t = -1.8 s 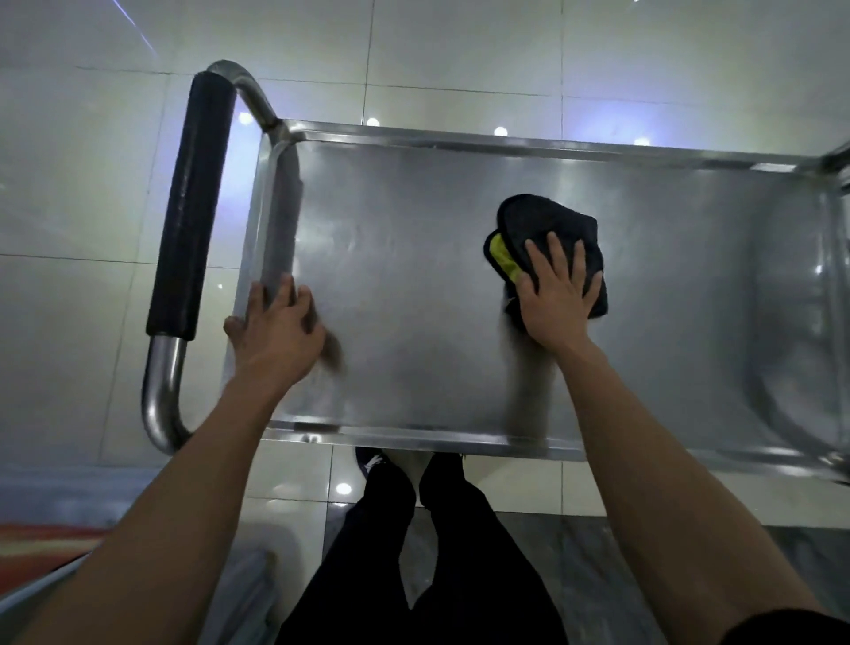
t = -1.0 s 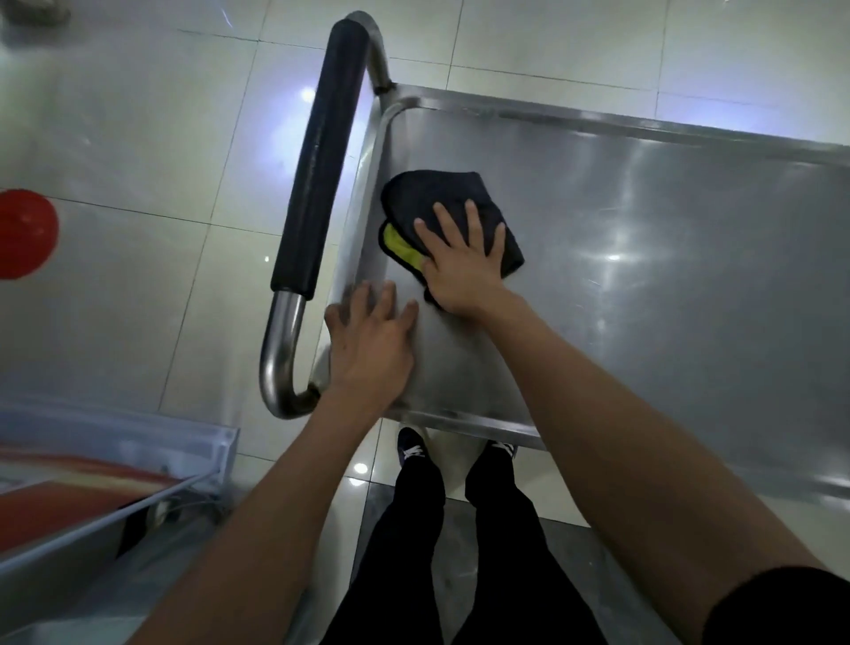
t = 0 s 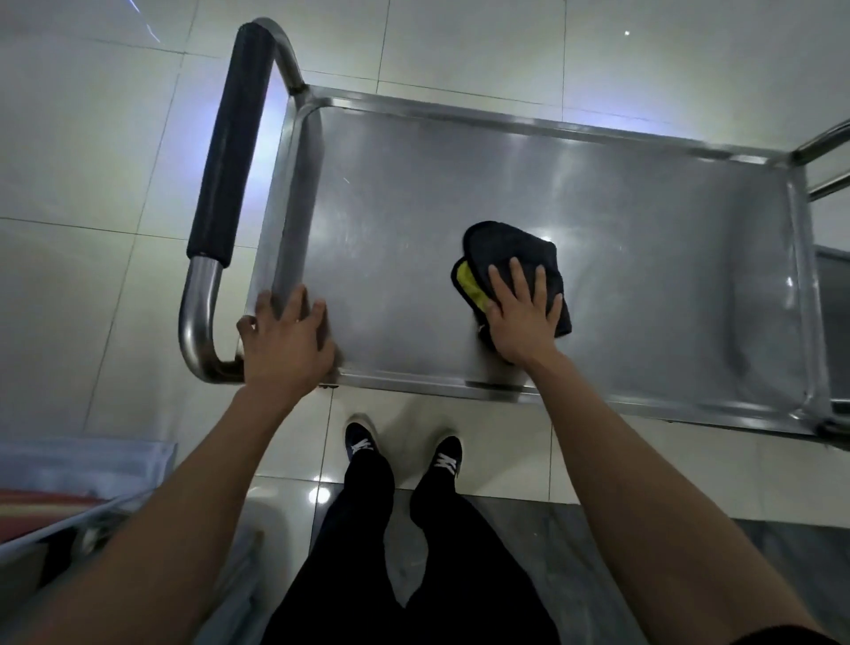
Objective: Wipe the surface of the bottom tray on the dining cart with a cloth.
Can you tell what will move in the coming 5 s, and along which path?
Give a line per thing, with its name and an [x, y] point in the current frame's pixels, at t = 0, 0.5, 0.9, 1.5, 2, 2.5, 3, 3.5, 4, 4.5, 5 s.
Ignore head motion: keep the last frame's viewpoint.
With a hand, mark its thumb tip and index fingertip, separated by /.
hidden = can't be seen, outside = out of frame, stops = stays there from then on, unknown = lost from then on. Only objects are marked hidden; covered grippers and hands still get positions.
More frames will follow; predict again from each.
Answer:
dark grey and yellow cloth: [511, 281] [433, 277] [293, 254] [467, 288] [553, 316] [331, 305] [342, 347] [456, 349] [517, 227] [509, 163] [453, 351]
left hand: [330, 342]/[316, 308] [319, 360]/[317, 323] [309, 360]/[308, 320] [323, 359]/[316, 321] [325, 404]/[322, 379] [313, 416]/[301, 369] [298, 433]/[293, 398] [345, 391]/[339, 372] [434, 285]/[426, 281] [422, 295]/[424, 278] [368, 322]/[367, 306]
right hand: [490, 299]/[494, 268] [412, 299]/[411, 264] [279, 281]/[261, 251] [453, 309]/[447, 280] [529, 336]/[536, 303] [317, 334]/[306, 301] [337, 374]/[324, 353] [443, 371]/[440, 339] [499, 247]/[501, 220] [492, 183]/[491, 160] [438, 389]/[434, 353]

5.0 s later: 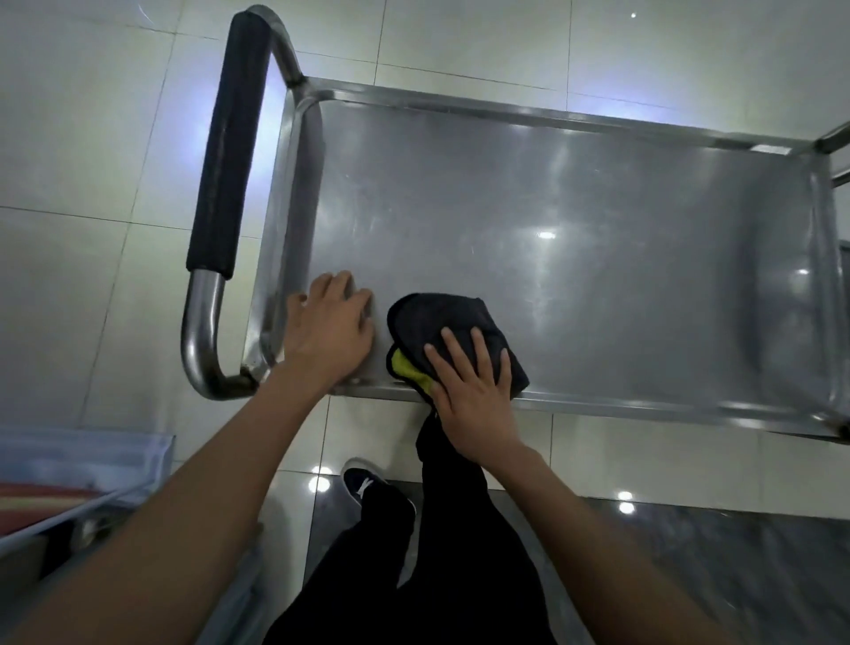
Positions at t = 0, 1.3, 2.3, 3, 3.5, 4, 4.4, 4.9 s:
dark grey and yellow cloth: [453, 346] [361, 305] [328, 127] [321, 366] [350, 390] [372, 487] [381, 424] [344, 363]
left hand: [364, 316]/[364, 299] [290, 320]/[298, 298] [301, 316]/[300, 306] [275, 444]/[282, 421] [293, 481]/[297, 449] [295, 506]/[299, 474] [323, 453]/[326, 430] [332, 404]/[332, 393]
right hand: [437, 386]/[434, 348] [351, 350]/[339, 316] [316, 156]/[304, 139] [315, 410]/[302, 378] [365, 430]/[344, 405] [372, 502]/[370, 474] [386, 426]/[392, 401] [347, 364]/[349, 347]

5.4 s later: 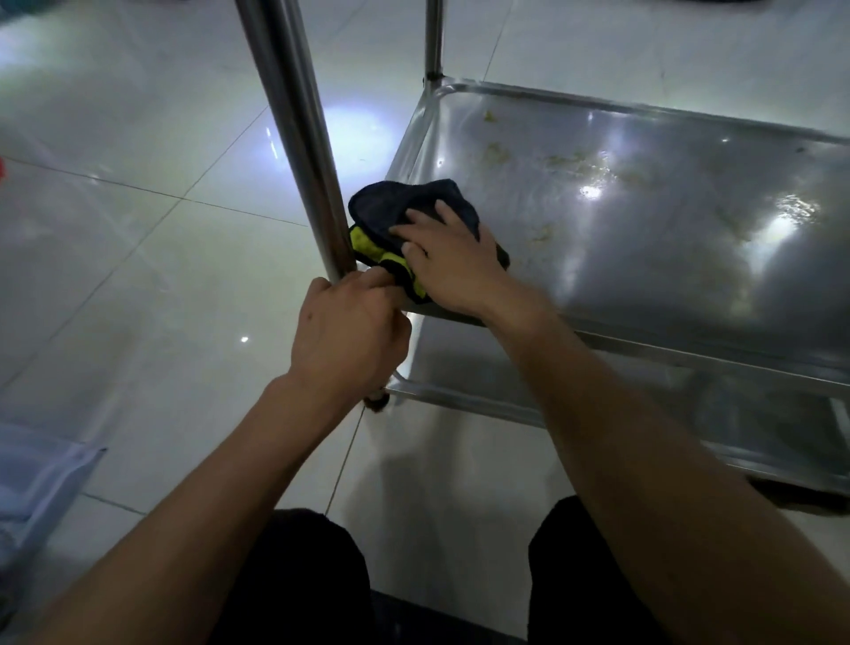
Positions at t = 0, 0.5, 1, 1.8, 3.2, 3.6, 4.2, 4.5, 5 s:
dark grey and yellow cloth: [422, 235] [470, 249] [618, 269] [702, 281] [752, 269] [719, 245] [485, 172] [439, 173] [675, 200]
left hand: [388, 309]/[400, 301] [400, 311]/[402, 297] [459, 310]/[452, 310] [487, 289]/[455, 314] [534, 259]/[525, 250] [548, 271]/[539, 265] [474, 250]/[469, 234] [476, 254]/[472, 240] [497, 261]/[480, 259]
right hand: [410, 233]/[387, 225] [463, 248]/[447, 232] [616, 272]/[597, 255] [675, 287]/[669, 269] [737, 269]/[728, 251] [698, 242]/[693, 227] [469, 180]/[463, 159] [429, 178]/[409, 165] [670, 215]/[654, 204]

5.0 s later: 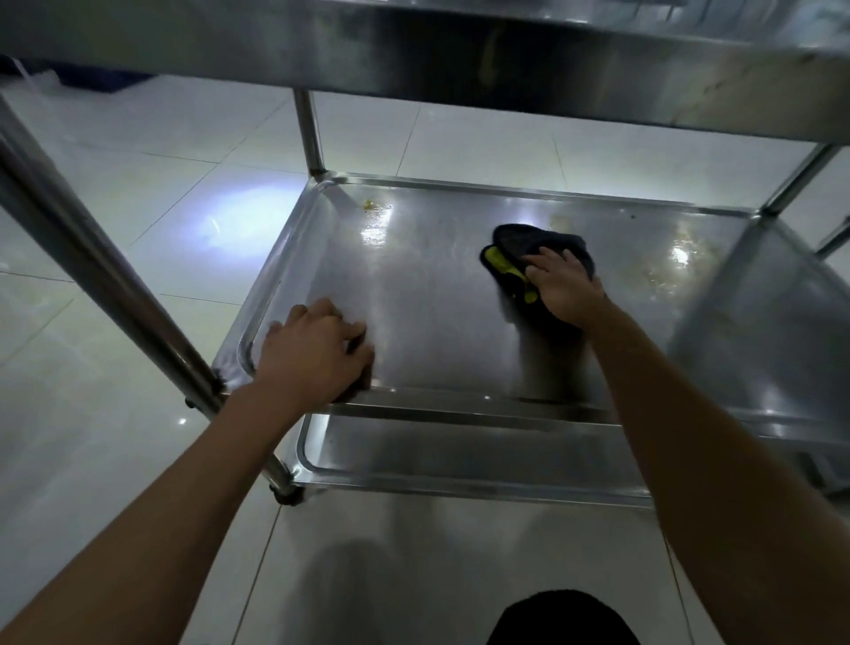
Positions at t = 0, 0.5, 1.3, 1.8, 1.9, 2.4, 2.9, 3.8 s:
dark grey and yellow cloth: [538, 267] [483, 280] [403, 289] [568, 344] [581, 343] [619, 335] [635, 349] outside
left hand: [370, 340]/[361, 337] [364, 346]/[360, 329] [359, 359]/[347, 368] [546, 385]/[533, 394] [561, 374]/[549, 388] [582, 382]/[580, 377] [607, 382]/[601, 371] [665, 390]/[643, 385]
right hand: [535, 280]/[524, 271] [464, 289]/[457, 275] [388, 292]/[379, 283] [565, 344]/[548, 330] [574, 342]/[555, 328] [606, 347]/[583, 324] [625, 360]/[597, 337] outside/[830, 352]

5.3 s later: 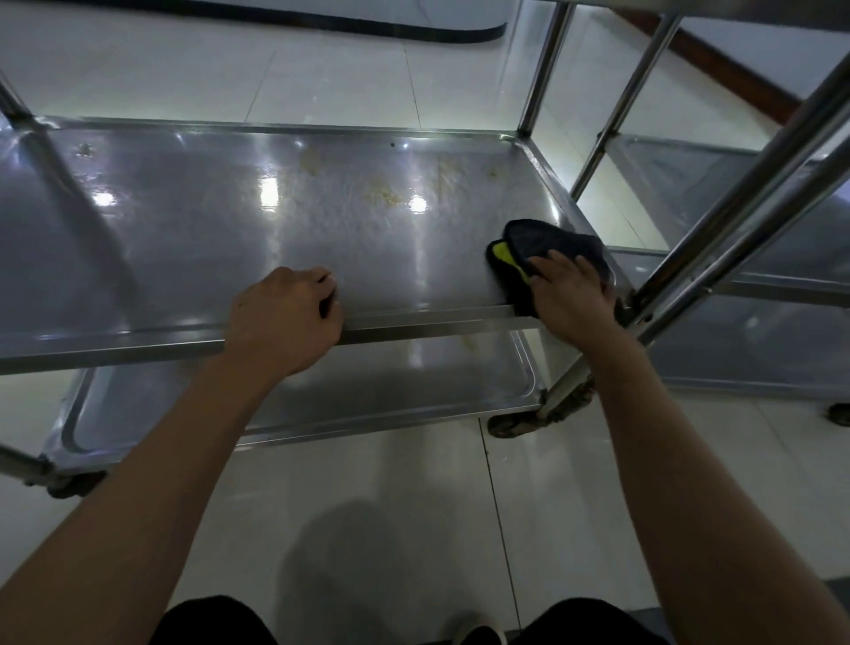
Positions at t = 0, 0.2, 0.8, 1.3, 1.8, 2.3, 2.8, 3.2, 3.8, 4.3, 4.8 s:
dark grey and yellow cloth: [549, 266] [452, 270] [338, 229] [462, 216] [500, 208] [338, 198] [522, 207] [529, 243] [502, 275] [546, 271] [557, 246]
left hand: [329, 298]/[318, 311] [324, 293]/[322, 304] [302, 270]/[296, 280] [357, 256]/[359, 254] [359, 251]/[364, 252] [359, 255]/[357, 254] [358, 256]/[363, 259] [358, 260]/[351, 275] [386, 295]/[373, 309] [402, 300]/[390, 300] [496, 287]/[486, 291]
right hand: [536, 280]/[529, 261] [438, 284]/[427, 261] [319, 238]/[309, 220] [450, 223]/[442, 208] [482, 214]/[476, 200] [328, 211]/[310, 200] [507, 209]/[504, 201] [516, 250]/[511, 239] [494, 284]/[484, 273] [536, 277]/[531, 262] [546, 249]/[539, 241]

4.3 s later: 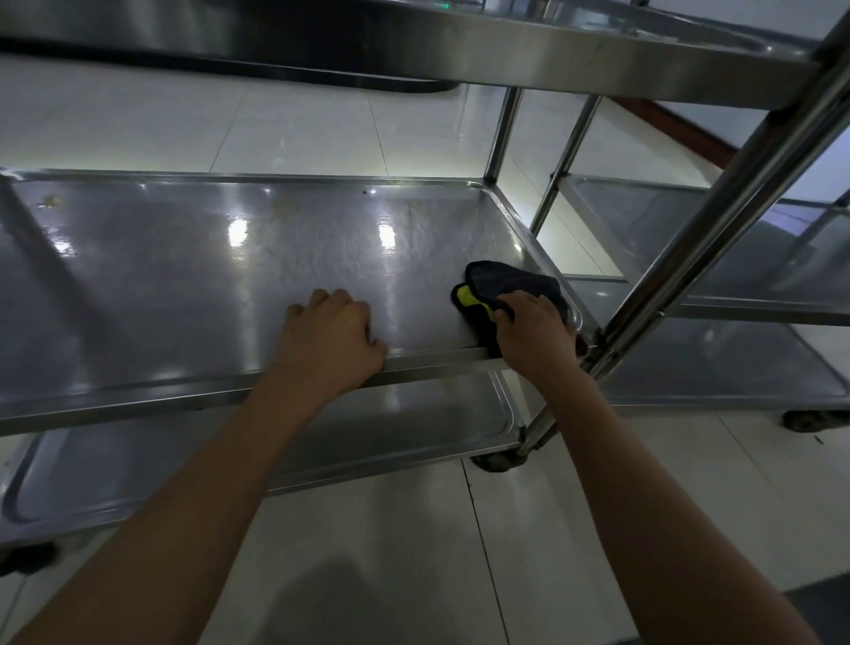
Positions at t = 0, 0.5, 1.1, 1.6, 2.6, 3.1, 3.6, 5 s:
dark grey and yellow cloth: [513, 303] [521, 279] [532, 272] [509, 312] [240, 335] hidden hidden hidden
left hand: [376, 338]/[364, 339] [466, 321]/[457, 325] [467, 320]/[464, 323] [438, 327]/[435, 319] outside unknown
right hand: [503, 309]/[498, 295] [511, 282]/[504, 275] [524, 274]/[517, 266] [519, 324]/[504, 313] [297, 319]/[257, 312] unknown

